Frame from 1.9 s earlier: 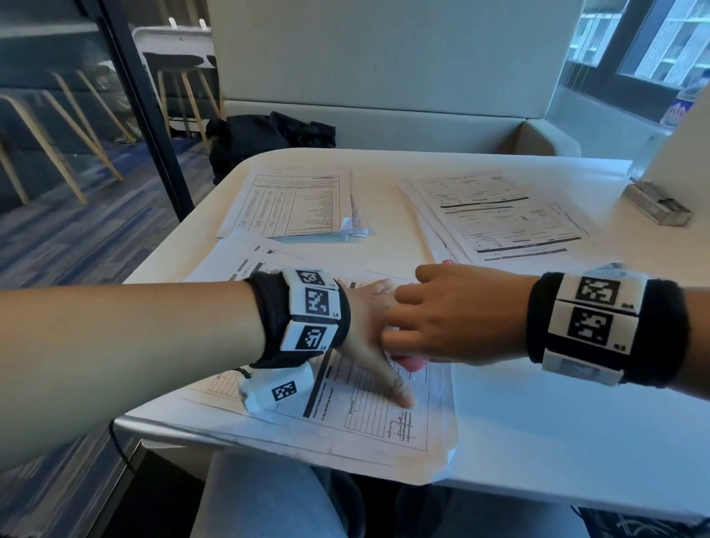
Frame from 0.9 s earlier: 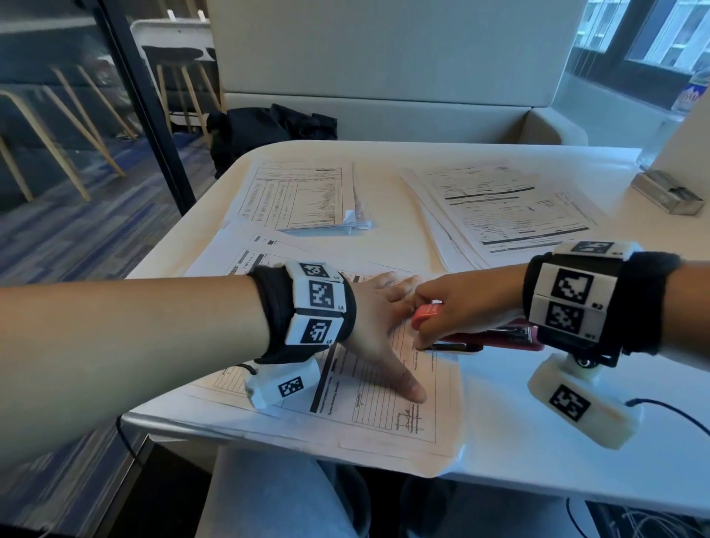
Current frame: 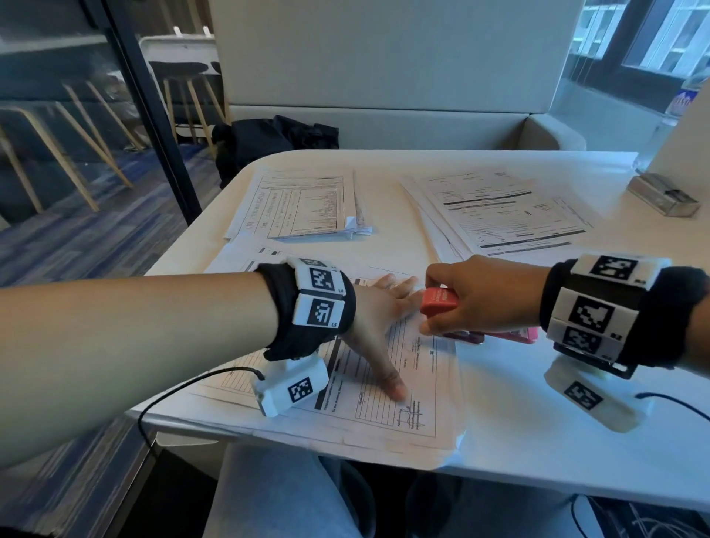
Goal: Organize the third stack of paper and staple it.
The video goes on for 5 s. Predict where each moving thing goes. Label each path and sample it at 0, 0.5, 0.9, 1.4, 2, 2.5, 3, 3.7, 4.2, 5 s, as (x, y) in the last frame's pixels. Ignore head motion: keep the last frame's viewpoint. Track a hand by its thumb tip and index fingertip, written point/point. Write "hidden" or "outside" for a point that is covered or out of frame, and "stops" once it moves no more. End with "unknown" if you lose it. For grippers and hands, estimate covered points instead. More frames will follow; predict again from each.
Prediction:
red stapler: (472, 319) (446, 325) (442, 327) (442, 327) hidden hidden hidden hidden hidden (490, 310)
stack of printed forms: (333, 355) (330, 359) (329, 360) (333, 360) (357, 351) (357, 351) (357, 351) (357, 351) (357, 351) (328, 368)
left hand: (406, 396)/(432, 296) (424, 351)/(402, 332) (419, 338)/(409, 340) (413, 331)/(393, 341) unknown
right hand: (413, 327)/(430, 301) (425, 358)/(446, 322) (424, 364)/(449, 325) (425, 365)/(451, 331) unknown

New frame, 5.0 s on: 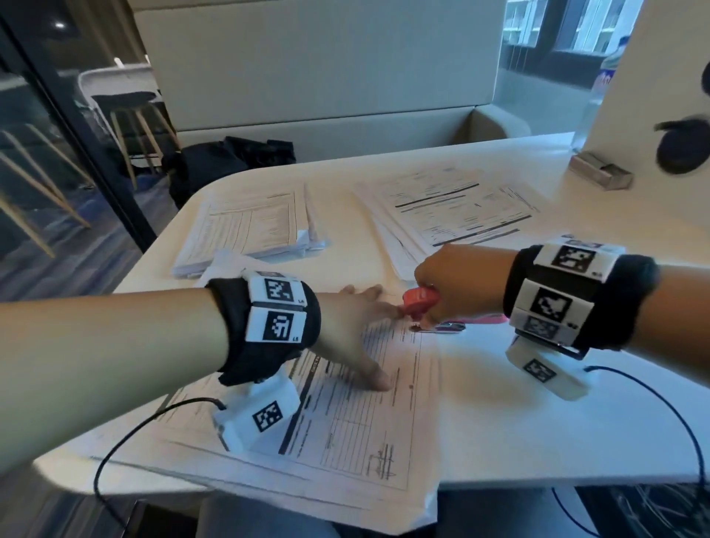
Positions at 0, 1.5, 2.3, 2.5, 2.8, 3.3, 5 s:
red stapler: (444, 310) (403, 333) (455, 320) (454, 317) (447, 317) (438, 313) hidden
stack of printed forms: (305, 388) (314, 395) (314, 397) (315, 396) (323, 396) (320, 393) (341, 363)
left hand: (394, 384)/(404, 304) (410, 394)/(402, 326) (408, 388)/(389, 290) (408, 388)/(389, 291) (388, 397)/(390, 300) (379, 393)/(381, 314) unknown
right hand: (412, 321)/(426, 298) (407, 311)/(398, 322) (399, 321)/(406, 307) (399, 310)/(406, 301) (384, 325)/(396, 303) (409, 333)/(418, 309) unknown

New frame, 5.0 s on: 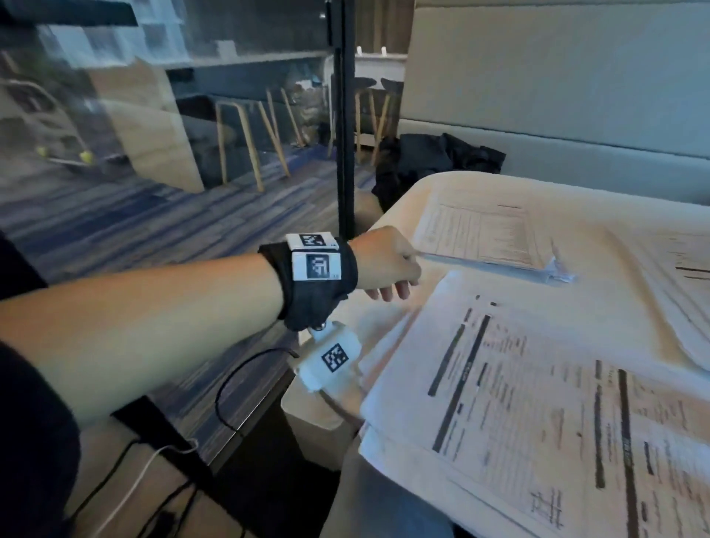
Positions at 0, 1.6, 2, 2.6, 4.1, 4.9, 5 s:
stack of printed forms: (555, 416) (555, 416) (555, 416) (555, 416) (696, 200) (674, 238) (674, 237)

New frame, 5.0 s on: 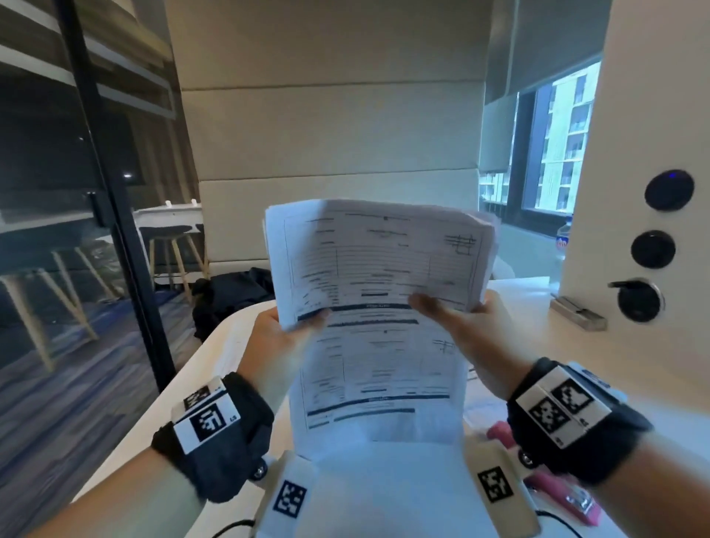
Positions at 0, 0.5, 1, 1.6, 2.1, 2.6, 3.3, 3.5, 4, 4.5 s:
red stapler: (544, 475) (544, 475) (518, 439) (507, 225) (427, 123) (391, 140) (395, 180) (385, 192) (406, 180) (451, 342)
stack of printed forms: (377, 327) (379, 326) (372, 347) (381, 346) (437, 351) (441, 352) (415, 378) (408, 389) (402, 401) (309, 376)
left hand: (332, 310)/(334, 294) (345, 330)/(339, 315) (317, 322)/(326, 316) (318, 312)/(337, 309) (365, 312)/(393, 316) (375, 309)/(403, 327) (368, 290)/(377, 308) (376, 255)/(381, 276) (361, 270)/(348, 305) (240, 244)/(245, 265)
right hand: (408, 299)/(413, 291) (418, 382)/(420, 345) (514, 435)/(528, 437) (503, 195)/(503, 204) (432, 95)/(425, 102) (409, 96)/(377, 162) (386, 143)/(384, 162) (375, 152)/(377, 166) (403, 129)/(409, 148) (429, 304)/(444, 323)

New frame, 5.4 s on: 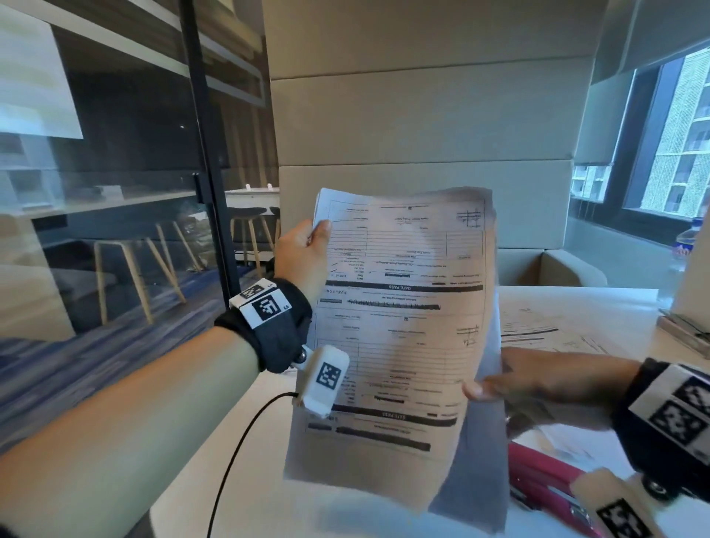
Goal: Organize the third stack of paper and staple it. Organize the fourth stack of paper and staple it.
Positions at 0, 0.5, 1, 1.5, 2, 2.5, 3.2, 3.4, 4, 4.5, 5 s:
stack of printed forms: (397, 349) (410, 274) (355, 312) (386, 316) (415, 305) stops
stack of printed forms: (544, 338) (544, 338) (544, 338) (544, 338) (544, 338) (544, 338) (597, 327) (598, 325) (601, 329) (633, 314) (612, 347)
left hand: (324, 219)/(331, 232) (348, 315)/(353, 320) (295, 338)/(299, 340) (350, 348)/(334, 318) (501, 358)/(481, 350) (501, 346)/(483, 337) (509, 348)/(490, 335) (508, 350)/(490, 339) (520, 359)/(512, 361) (507, 306)/(522, 314) (448, 344)/(444, 337)
right hand: (470, 398)/(428, 385) (452, 328)/(439, 326) (479, 355)/(477, 360) (556, 424)/(528, 401) (568, 435)/(530, 403) (572, 433)/(530, 401) (571, 431)/(529, 401) (573, 429)/(529, 400) (576, 417)/(551, 393) (607, 385)/(607, 375) (588, 420)/(550, 398)

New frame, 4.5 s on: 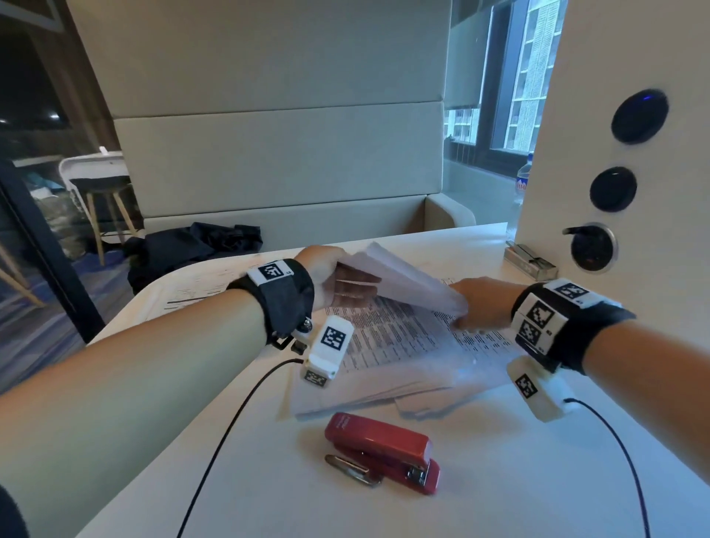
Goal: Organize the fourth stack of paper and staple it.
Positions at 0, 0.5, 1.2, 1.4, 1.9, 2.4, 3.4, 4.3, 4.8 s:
red stapler: (383, 450) (383, 450) (383, 450) (383, 450) (383, 450) (383, 450) (440, 425) (335, 460) (331, 457)
stack of printed forms: (399, 280) (363, 331) (369, 312) (367, 272) (345, 229) (144, 292) (207, 523) (213, 536) (211, 537)
left hand: (354, 266)/(370, 272) (299, 318)/(292, 312) (335, 312)/(331, 271) (326, 278)/(331, 259) (303, 226)/(232, 144) (92, 165)/(155, 163) (279, 459)/(299, 378) outside/(323, 414) outside/(326, 423)
right hand: (449, 329)/(450, 319) (426, 372)/(399, 354) (424, 375)/(406, 360) (424, 282)/(443, 237) (401, 149)/(395, 154) (338, 324)/(329, 289) (421, 409)/(420, 416) (324, 479)/(321, 455) (317, 479)/(326, 445)

